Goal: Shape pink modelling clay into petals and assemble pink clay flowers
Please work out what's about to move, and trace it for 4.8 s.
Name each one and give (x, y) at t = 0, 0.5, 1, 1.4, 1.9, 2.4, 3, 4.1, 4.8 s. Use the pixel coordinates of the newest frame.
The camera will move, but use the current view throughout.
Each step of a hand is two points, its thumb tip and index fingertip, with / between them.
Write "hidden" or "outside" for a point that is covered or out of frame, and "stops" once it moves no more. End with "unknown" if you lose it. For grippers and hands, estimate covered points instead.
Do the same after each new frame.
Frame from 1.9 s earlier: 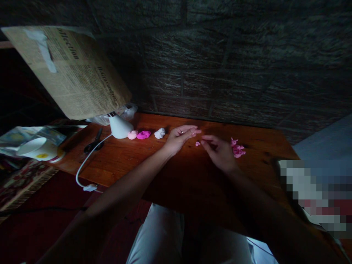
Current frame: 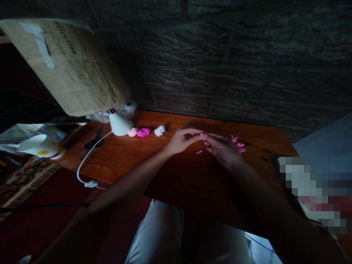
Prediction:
small pink clay petal: (202, 136) (203, 136) (188, 126) (200, 137) (202, 137) (201, 137) (202, 137) (207, 134) (206, 135)
left hand: (202, 138)/(205, 135) (202, 137)/(204, 136) (190, 128)/(192, 129) (202, 138)/(200, 136) (202, 140)/(202, 137) (202, 139)/(204, 137) (202, 139)/(204, 137) (204, 151)/(206, 148) (203, 146)/(204, 144)
right hand: (203, 136)/(202, 135) (202, 137)/(202, 134) (203, 141)/(200, 139) (204, 142)/(199, 143) (201, 138)/(199, 138) (201, 136)/(200, 139) (202, 137)/(201, 137) (205, 132)/(204, 139) (204, 135)/(203, 136)

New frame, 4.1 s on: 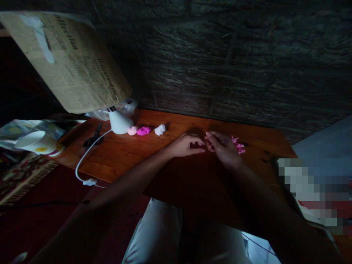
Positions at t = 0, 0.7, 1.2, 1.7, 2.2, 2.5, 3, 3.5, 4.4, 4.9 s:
small pink clay petal: (208, 134) (207, 135) (206, 142) stops
small pink clay petal: (202, 144) (203, 144) (200, 136) (202, 136) (202, 138) (203, 138) (205, 137) (202, 139) (204, 138) (195, 140)
left hand: (204, 151)/(206, 148) (203, 146)/(205, 144) (201, 137)/(202, 135) (203, 139)/(206, 136) (201, 142)/(204, 141) (191, 130)/(192, 129) (197, 140)/(199, 139) (201, 141)/(203, 142) (203, 140)/(204, 138) (200, 135)/(200, 137)
right hand: (206, 132)/(204, 139) (205, 135)/(203, 136) (208, 143)/(204, 141) (204, 139)/(201, 138) (204, 141)/(201, 141) (209, 137)/(208, 137) (204, 137)/(204, 138) stops

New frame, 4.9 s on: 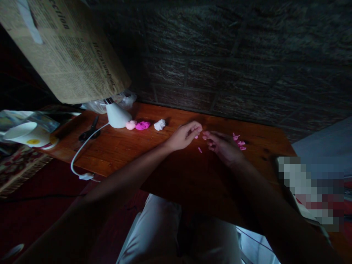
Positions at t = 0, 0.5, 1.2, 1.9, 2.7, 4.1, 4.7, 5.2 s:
small pink clay petal: (196, 136) (204, 134) (203, 134) (196, 137) (206, 130) (206, 131) hidden hidden
left hand: (201, 131)/(202, 133) (204, 137)/(202, 138) (202, 136)/(201, 137) (203, 130)/(199, 131) (206, 132)/(208, 133) (203, 130)/(211, 134) (202, 154)/(204, 155) (200, 152)/(201, 152)
right hand: (204, 133)/(203, 134) (202, 136)/(204, 134) (203, 135)/(203, 134) (205, 132)/(204, 132) (205, 131)/(203, 130) (207, 133)/(204, 131) (210, 130)/(209, 132) (209, 130)/(208, 133)

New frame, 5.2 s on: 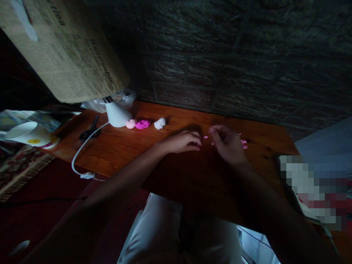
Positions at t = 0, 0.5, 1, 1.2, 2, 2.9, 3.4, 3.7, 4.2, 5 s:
thin pink clay roll: (199, 147) (203, 135) (198, 130) (198, 130) (206, 129) stops
left hand: (200, 150)/(202, 150) (205, 134)/(202, 134) (200, 128)/(201, 124) (200, 127)/(200, 125) (203, 131)/(204, 127) (206, 133)/(207, 129) stops

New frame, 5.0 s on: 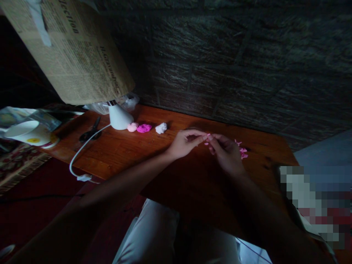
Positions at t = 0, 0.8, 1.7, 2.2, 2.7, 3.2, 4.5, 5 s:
thin pink clay roll: (208, 136) (208, 132) (209, 135) (208, 135) (208, 136) (208, 136) (207, 139) (202, 155)
left hand: (208, 138)/(209, 138) (204, 138)/(209, 134) (207, 139)/(211, 135) (207, 137)/(208, 135) (208, 138)/(207, 135) (210, 140)/(209, 141) (207, 142)/(209, 143) (198, 142)/(201, 137)
right hand: (208, 135)/(206, 139) (207, 138)/(205, 132) (207, 137)/(207, 134) (208, 137)/(207, 134) (207, 138)/(207, 136) (208, 136)/(207, 135) (208, 137)/(208, 141) (202, 153)/(201, 156)

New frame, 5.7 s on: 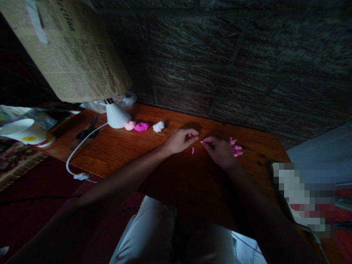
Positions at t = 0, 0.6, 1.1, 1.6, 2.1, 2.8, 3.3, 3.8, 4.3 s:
small pink clay petal: (202, 142) (200, 138) (200, 138) (195, 140) (203, 138) stops
left hand: (198, 139)/(200, 138) (200, 141)/(202, 141) (199, 140)/(200, 142) (192, 129)/(193, 131) (200, 138)/(204, 138) (202, 139)/(205, 138) (201, 141)/(204, 137) (203, 144)/(204, 137) (204, 145)/(206, 137)

